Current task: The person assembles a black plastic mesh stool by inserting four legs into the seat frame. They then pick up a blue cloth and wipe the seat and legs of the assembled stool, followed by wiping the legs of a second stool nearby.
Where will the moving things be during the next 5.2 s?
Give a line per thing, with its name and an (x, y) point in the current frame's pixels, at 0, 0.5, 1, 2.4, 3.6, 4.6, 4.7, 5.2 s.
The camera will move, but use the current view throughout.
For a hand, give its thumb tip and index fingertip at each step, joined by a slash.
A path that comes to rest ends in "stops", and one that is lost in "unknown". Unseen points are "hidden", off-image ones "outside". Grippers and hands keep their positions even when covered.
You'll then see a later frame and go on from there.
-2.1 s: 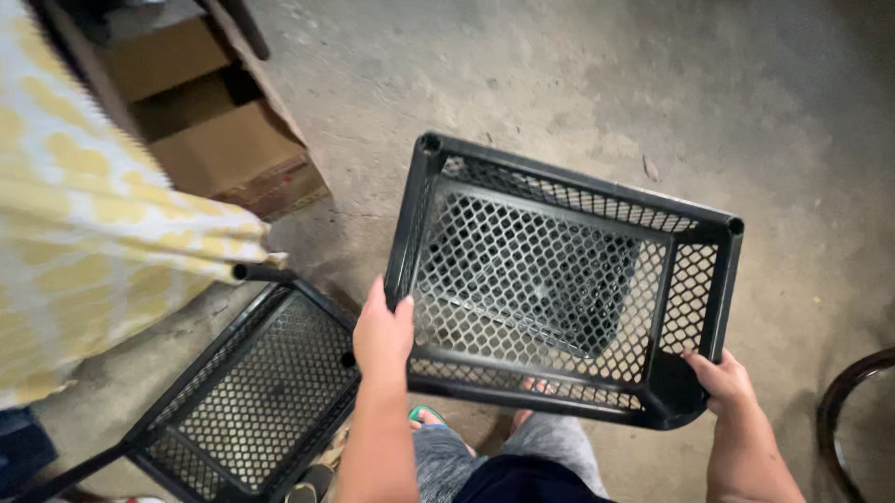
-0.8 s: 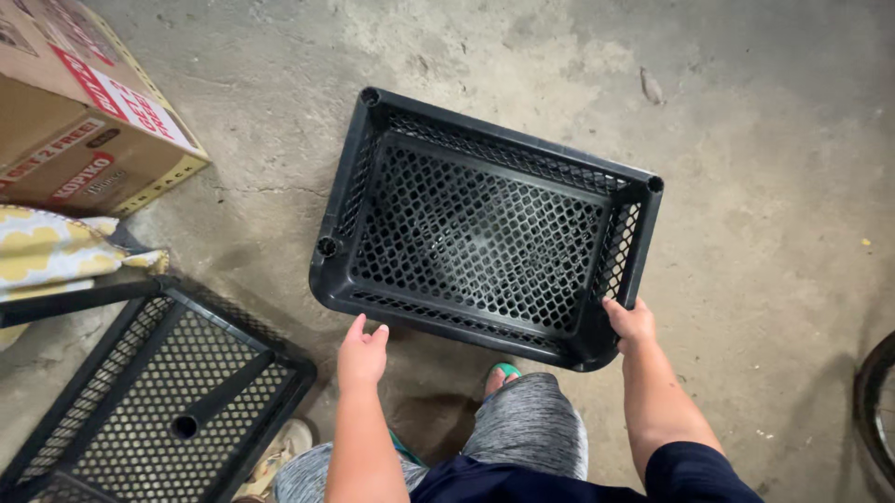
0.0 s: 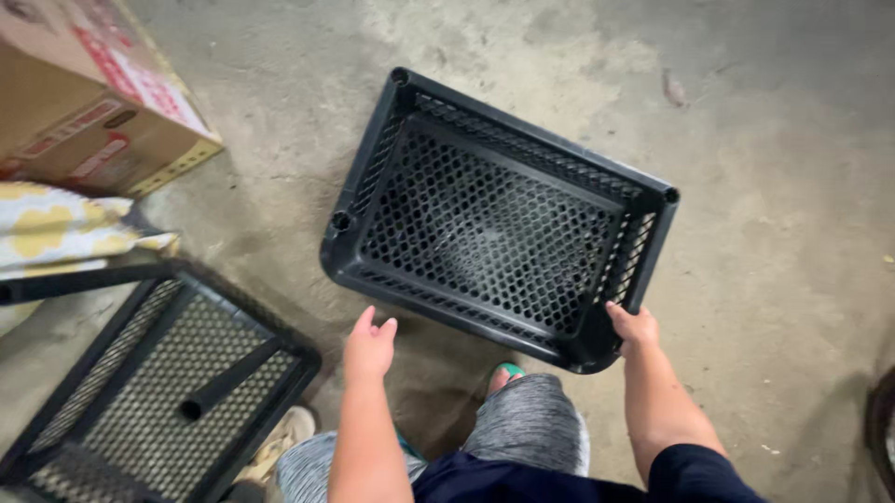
black plastic mesh basket tray: (496, 224) (477, 226) (400, 233) stops
black plastic mesh basket tray: (161, 391) (161, 391) (161, 391) (161, 391) (151, 423) (147, 432) (145, 430) (113, 451)
black plastic tube leg: (228, 380) (228, 380) (228, 380) (166, 410) (151, 416) (128, 434) (138, 426) (88, 461)
left hand: (393, 323)/(370, 309) (386, 320)/(363, 307) (296, 356)/(290, 349) (247, 391)/(223, 382) (280, 398)/(284, 380) (283, 398)/(286, 380) (282, 398)/(285, 380) (271, 405)/(248, 390)
right hand: (608, 302)/(616, 306) (606, 291)/(642, 283) (424, 322)/(423, 303) (181, 408)/(187, 381) (200, 401)/(176, 392) (187, 404)/(166, 396) (183, 389)/(173, 378) (164, 430)/(133, 419)

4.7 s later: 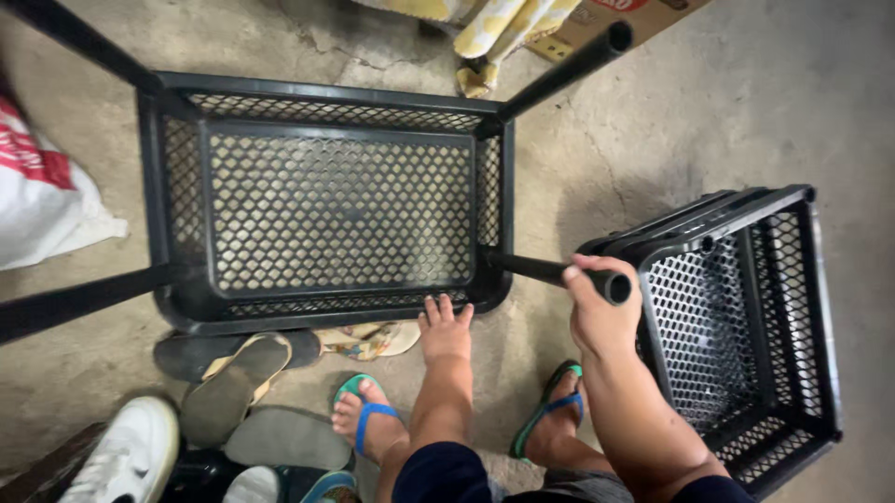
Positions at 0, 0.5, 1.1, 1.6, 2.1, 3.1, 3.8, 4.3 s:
black plastic mesh basket tray: (336, 207) (332, 203) (376, 212) (376, 212) (376, 212) (376, 212) (376, 212) (406, 244)
black plastic tube leg: (557, 274) (593, 283) (802, 297) (713, 291) (711, 301) (707, 320) stops
black plastic tube leg: (84, 299) (84, 299) (84, 299) (84, 299) (84, 299) (84, 299) (223, 350) (223, 410)
left hand: (461, 321)/(468, 306) (477, 324)/(466, 288) (678, 326)/(699, 290) (655, 331)/(656, 302) (631, 320)/(632, 296) (206, 303)/(132, 288) (207, 345)/(176, 324) (314, 337)/(272, 313)
right hand: (565, 274)/(586, 264) (618, 319)/(637, 290) (667, 324)/(683, 299) (682, 299)/(680, 302) (661, 302)/(669, 295) (353, 306)/(357, 287) (248, 339)/(255, 310) (265, 391)/(278, 368)

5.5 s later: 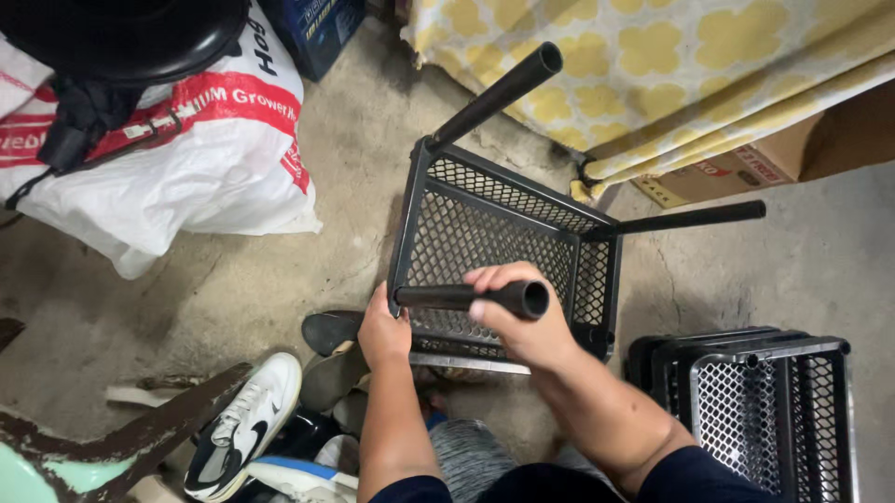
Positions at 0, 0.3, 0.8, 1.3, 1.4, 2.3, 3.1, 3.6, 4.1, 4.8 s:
black plastic mesh basket tray: (503, 258) (507, 256) (494, 264) (496, 271) (492, 270) (470, 249) (481, 269) (455, 287) (472, 287) (489, 260)
black plastic tube leg: (468, 298) (471, 305) (517, 283) (620, 291) (666, 316) outside stops
black plastic tube leg: (688, 219) (688, 219) (688, 219) (688, 219) (688, 219) (688, 219) (688, 219) (688, 219) (688, 219) (729, 234)
left hand: (406, 305)/(383, 278) (400, 304)/(381, 277) (382, 314)/(359, 295) (478, 299)/(468, 283) (518, 307)/(508, 288) (563, 333)/(549, 316) (583, 343)/(561, 318) (605, 361)/(567, 317) (599, 360)/(580, 324) (570, 362)/(567, 345)
right hand: (475, 314)/(493, 289) (473, 334)/(492, 311) (550, 299)/(556, 243) (685, 312)/(701, 299) (762, 323)/(760, 319) (780, 380)/(788, 379) (593, 345)/(594, 333) (572, 391)/(561, 376) (653, 301)/(675, 282) (670, 230)/(689, 241)

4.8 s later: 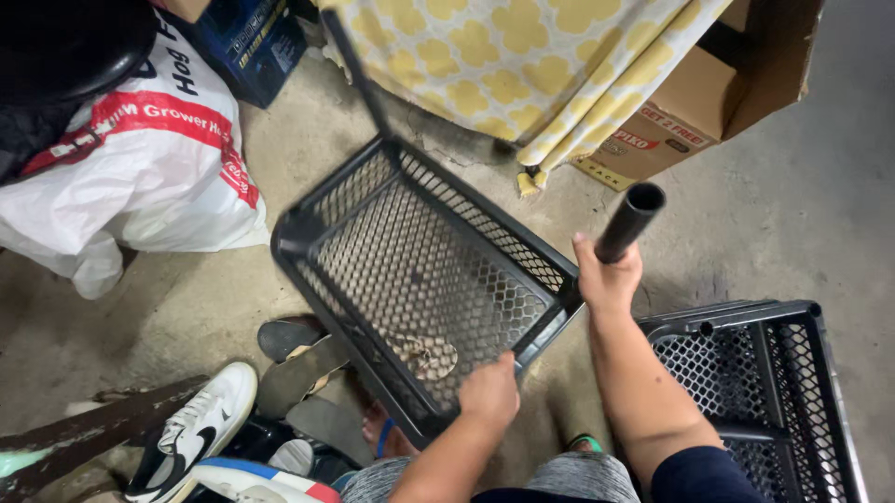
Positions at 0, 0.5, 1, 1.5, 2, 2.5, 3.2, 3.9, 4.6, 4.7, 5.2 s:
black plastic mesh basket tray: (424, 284) (396, 264) (387, 258) (394, 264) (402, 279) (444, 278) (473, 270) (561, 212) (630, 316) (621, 316) (581, 284)
black plastic tube leg: (620, 235) (601, 252) (741, 360) (676, 376) stops
black plastic tube leg: (357, 75) (357, 75) (357, 75) (357, 75) (357, 75) (357, 75) (186, 171) (365, 166) (90, 86) (128, 89) hidden
left hand: (508, 380)/(506, 362) (468, 349)/(470, 351) (476, 349)/(472, 340) (485, 353)/(482, 344) (489, 369)/(495, 349) (352, 261)/(330, 243) (287, 236)/(269, 208) (378, 213)/(370, 209) (426, 245)/(419, 219) (426, 249)/(420, 221) (439, 248)/(428, 227)
right hand: (578, 238)/(597, 246) (553, 272)/(565, 255) (742, 349)/(749, 348) (564, 351)/(565, 351) (494, 333)/(500, 330) (562, 329)/(562, 322) (642, 289)/(650, 280) (306, 186)/(341, 55) (289, 100)/(309, 76) (310, 97)/(347, 88) (297, 213)/(312, 157)

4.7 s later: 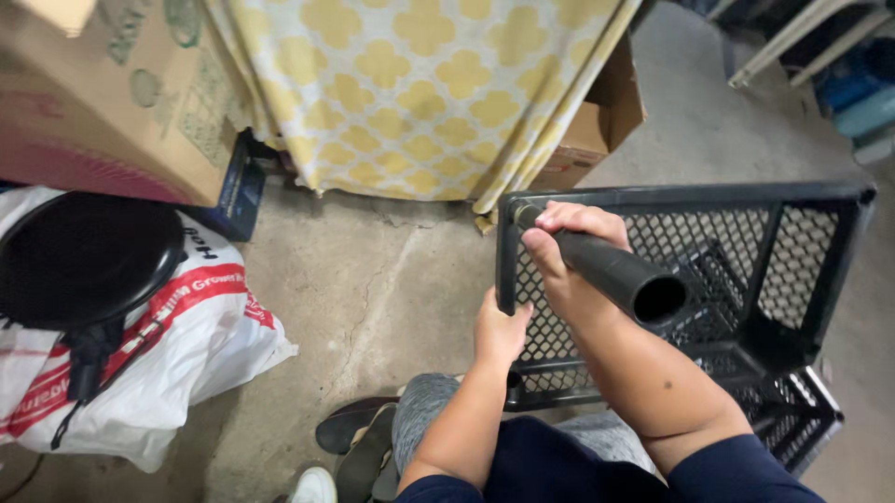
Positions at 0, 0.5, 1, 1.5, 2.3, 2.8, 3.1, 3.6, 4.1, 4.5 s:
black plastic mesh basket tray: (678, 291) (633, 282) (630, 271) (600, 257) (653, 299) (714, 350) (738, 355) (718, 362) (704, 342) (704, 342)
black plastic tube leg: (598, 261) (691, 293) (741, 279) (785, 417) hidden hidden hidden hidden hidden hidden
left hand: (532, 304)/(509, 287) (531, 301)/(511, 290) (519, 307)/(500, 299) (510, 313)/(492, 303) (570, 304)/(558, 292) (650, 281)/(636, 265) (645, 304)/(627, 286) (611, 321)/(605, 305) (567, 328)/(553, 315) (567, 295)/(554, 283)
right hand: (525, 235)/(568, 223) (593, 294)/(624, 261) (718, 275)/(756, 246) (781, 406)/(789, 406) (794, 384)/(841, 391) (820, 477)/(827, 475) outside (773, 497)/(778, 501) (751, 401)/(762, 402) (632, 314)/(635, 305)

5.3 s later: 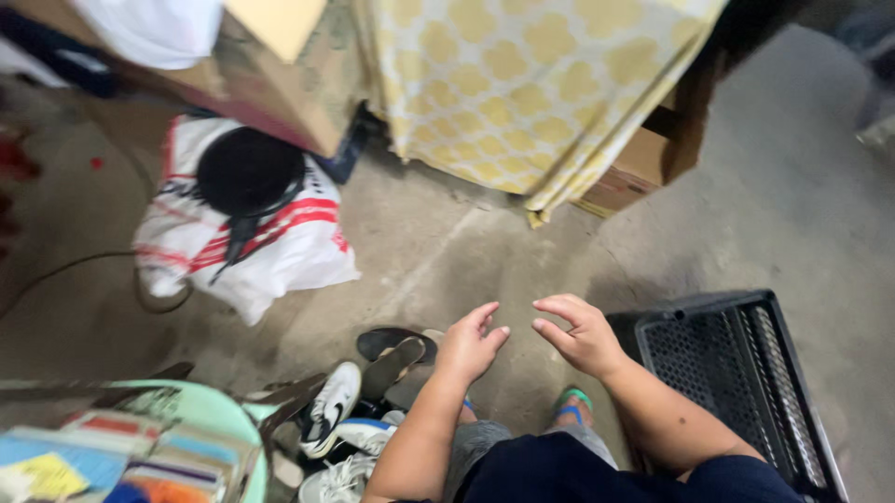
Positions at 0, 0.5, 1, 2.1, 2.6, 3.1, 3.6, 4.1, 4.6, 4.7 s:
blue cloth: (123, 495) (123, 495) (123, 495) (123, 495) outside (214, 436) (437, 377) (583, 364) (605, 349) (606, 345)
left hand: (508, 331)/(494, 302) (467, 330)/(450, 310) (440, 337)/(414, 323) outside outside outside (351, 451)/(357, 431) (598, 457)/(588, 401) (606, 391)/(603, 362) (617, 404)/(607, 362)
right hand: (538, 326)/(539, 308) (520, 312)/(516, 295) (480, 321)/(469, 304) (248, 488)/(226, 477) (250, 473)/(237, 458) (290, 429)/(271, 391) (451, 402)/(434, 381) (603, 378)/(603, 359) (678, 365)/(679, 353) (681, 363)/(681, 350)

